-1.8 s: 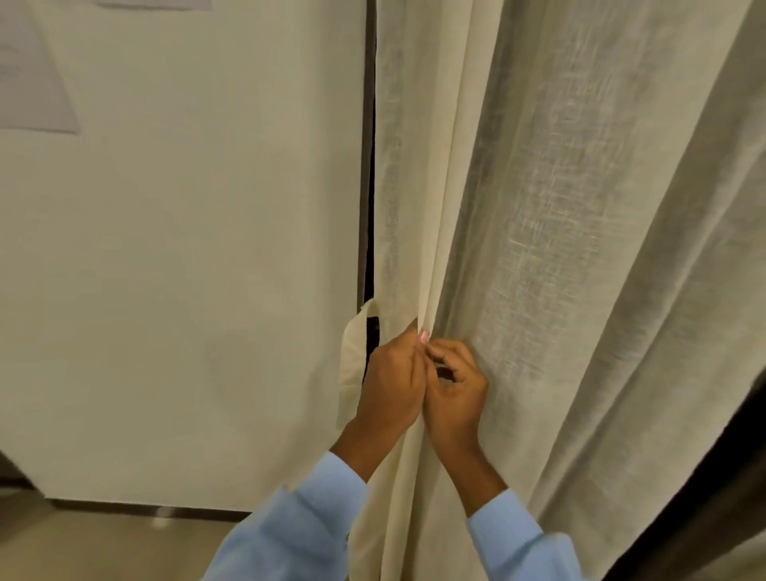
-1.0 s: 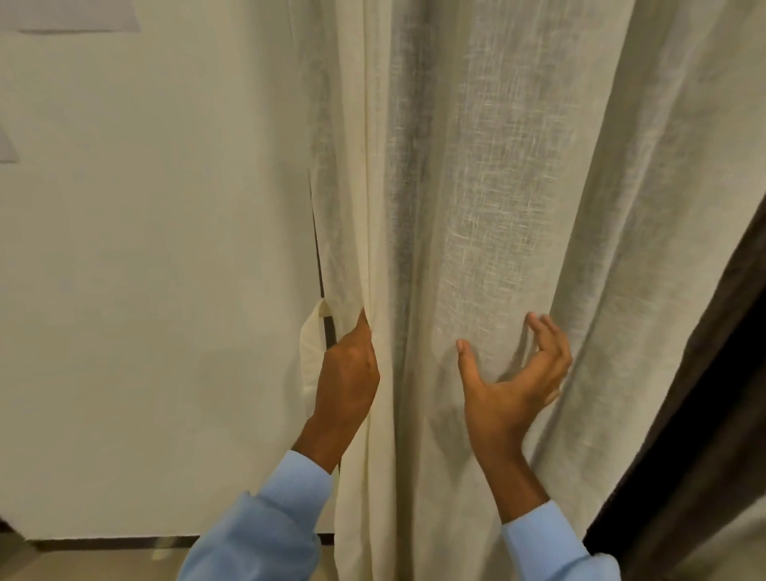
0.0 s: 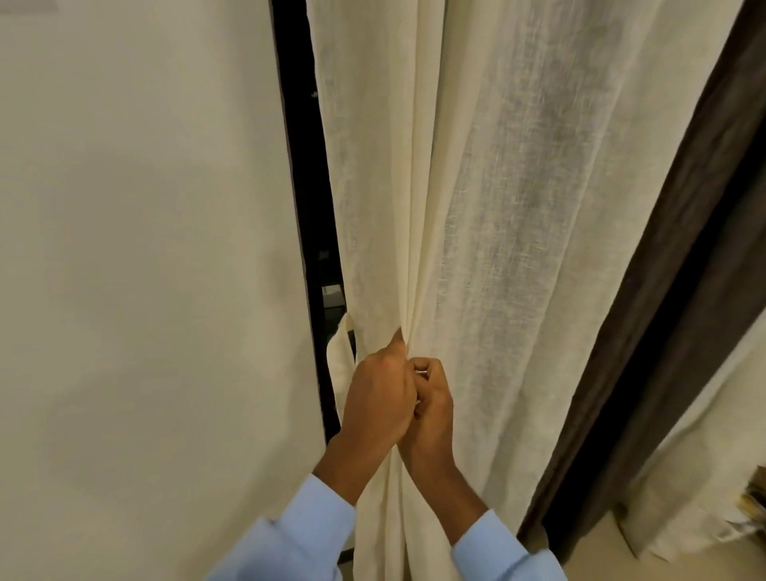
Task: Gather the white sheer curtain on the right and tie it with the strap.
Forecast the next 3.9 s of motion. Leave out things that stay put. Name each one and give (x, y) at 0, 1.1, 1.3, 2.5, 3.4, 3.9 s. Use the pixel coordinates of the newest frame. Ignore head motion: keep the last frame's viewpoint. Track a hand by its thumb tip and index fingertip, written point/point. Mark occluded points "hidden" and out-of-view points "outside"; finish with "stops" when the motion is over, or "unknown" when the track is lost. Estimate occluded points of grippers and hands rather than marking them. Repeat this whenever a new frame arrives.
white sheer curtain: (467, 287) (456, 252) (435, 249) (430, 263) (447, 252) (461, 261)
white fabric strap: (339, 359) (339, 359) (339, 359) (339, 359) (339, 359) (467, 393)
left hand: (408, 359)/(406, 351) (364, 329)/(368, 340) (369, 330)/(371, 337) (433, 340)/(430, 364) (379, 354)/(364, 345) (461, 366)/(463, 370)
right hand: (405, 382)/(400, 391) (484, 311)/(570, 297) (497, 311)/(520, 305) (428, 371)/(426, 354) (460, 324)/(461, 313) (454, 344)/(480, 330)

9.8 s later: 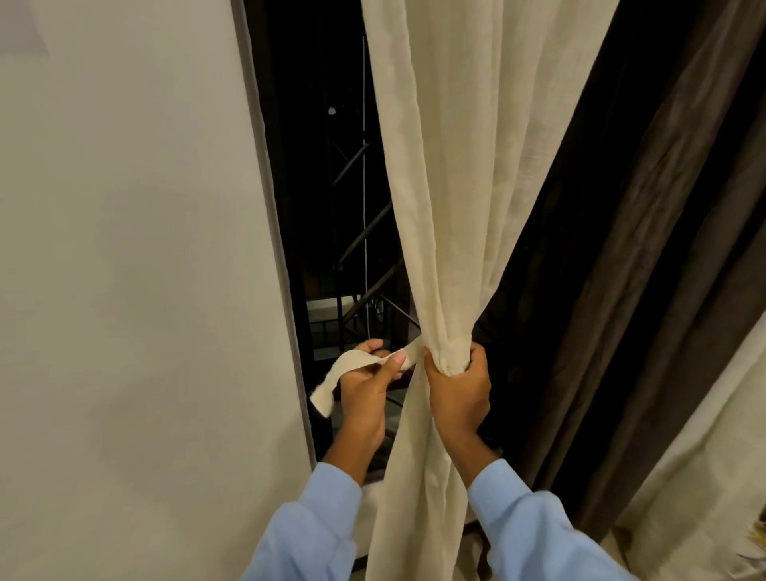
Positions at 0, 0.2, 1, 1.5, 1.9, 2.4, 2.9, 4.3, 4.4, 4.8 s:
white sheer curtain: (452, 287) (445, 286) (437, 282) (431, 279) (429, 283) (414, 274) (431, 285) (431, 292) (427, 293) (436, 285)
white fabric strap: (357, 361) (350, 369) (459, 365) (465, 368) (430, 364) (452, 349) (450, 342) (428, 345) (425, 345) (433, 353)
left hand: (402, 358)/(385, 343) (402, 350)/(402, 340) (427, 336)/(415, 297) (441, 309)/(420, 281) (443, 312)/(418, 287) (426, 312)/(408, 283) (432, 328)/(423, 295) (415, 350)/(396, 370) (412, 352)/(396, 371) (420, 342)/(428, 338)

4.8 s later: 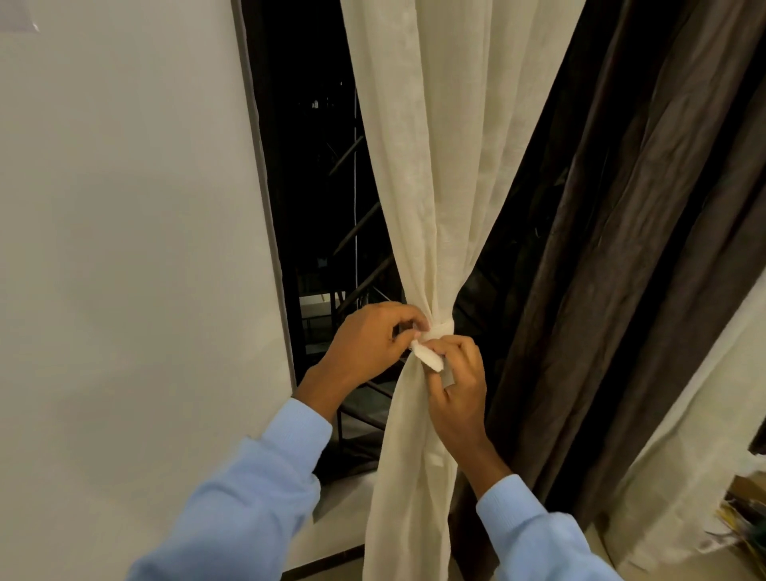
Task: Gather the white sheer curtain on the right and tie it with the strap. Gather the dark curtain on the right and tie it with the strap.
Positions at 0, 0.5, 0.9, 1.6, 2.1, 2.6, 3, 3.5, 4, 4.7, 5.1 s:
white sheer curtain: (433, 276) (421, 278) (428, 281) (416, 291) (420, 292) (416, 292) (407, 291) (412, 293) (407, 300) (408, 291) (538, 211)
white fabric strap: (431, 341) (430, 344) (428, 323) (417, 341) (416, 348) (408, 344) (402, 339) (404, 337) (398, 322) stops
left hand: (418, 331)/(426, 327) (428, 332)/(425, 328) (423, 333)/(409, 345) (419, 341)/(416, 340) (416, 333)/(409, 337) (422, 365)/(416, 327) (405, 349)/(387, 301) (395, 338)/(397, 313) (391, 363)/(390, 377) (392, 434)/(386, 442) (488, 400)/(487, 403)
right hand: (428, 359)/(427, 344) (435, 351)/(426, 336) (429, 326)/(438, 315) (429, 353)/(431, 328) (423, 334)/(432, 327) (421, 331)/(420, 328) (413, 351)/(419, 333) (413, 344)/(423, 331) (413, 372)/(417, 365) (421, 403)/(423, 396) (490, 388)/(485, 382)

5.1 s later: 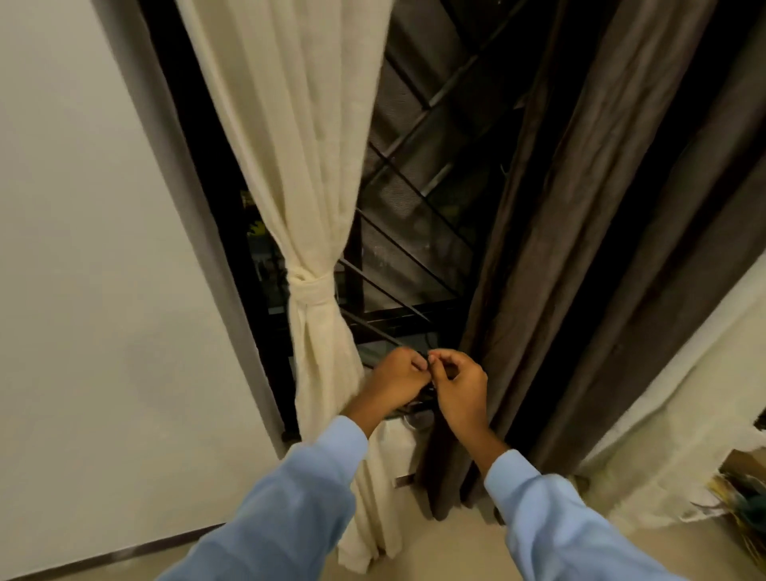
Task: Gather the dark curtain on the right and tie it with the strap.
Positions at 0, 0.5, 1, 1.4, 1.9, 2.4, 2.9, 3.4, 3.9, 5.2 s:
dark brown curtain: (604, 246) (604, 246) (650, 159) (677, 118) (696, 104) (716, 80) (699, 54) (708, 62) (696, 83) (713, 75)
left hand: (428, 374)/(429, 376) (504, 268)/(508, 261) (569, 167)/(560, 141) (636, 153)/(616, 125) (689, 107)/(650, 96) (666, 94)/(640, 69) (595, 116)/(588, 98) (674, 124)/(666, 86) (659, 130)/(656, 87) (691, 123)/(678, 131)
right hand: (435, 360)/(429, 354) (528, 288)/(523, 279) (582, 169)/(601, 151) (628, 157)/(628, 146) (656, 170)/(645, 165) (638, 100)/(664, 75) (676, 122)/(698, 105) (650, 148)/(660, 138) (630, 173)/(637, 152) (731, 109)/(744, 98)

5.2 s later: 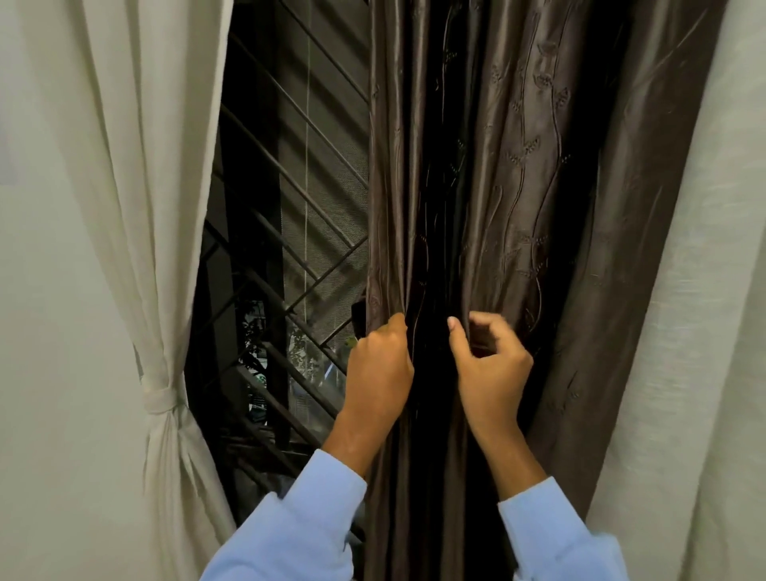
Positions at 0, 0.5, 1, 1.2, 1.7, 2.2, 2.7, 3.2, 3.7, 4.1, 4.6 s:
dark brown curtain: (503, 287) (512, 291) (510, 302) (511, 298) (489, 292) (457, 296) (461, 308) (479, 314) (481, 309) (453, 309) (442, 301)
left hand: (408, 329)/(405, 333) (420, 327)/(419, 347) (418, 324)/(414, 346) (409, 323)/(405, 344) (392, 320)/(390, 333) (414, 325)/(411, 338) (438, 327)/(427, 352) (444, 321)/(431, 346) (447, 326)/(436, 351) (459, 328)/(448, 344) (451, 337)/(453, 347)
right hand: (455, 322)/(463, 315) (419, 357)/(412, 346) (425, 369)/(418, 350) (500, 348)/(526, 324) (495, 322)/(581, 295) (471, 337)/(475, 339) (434, 366)/(419, 362) (515, 326)/(529, 304) (562, 315)/(570, 313) (481, 333)/(484, 317) (455, 335)/(449, 314)

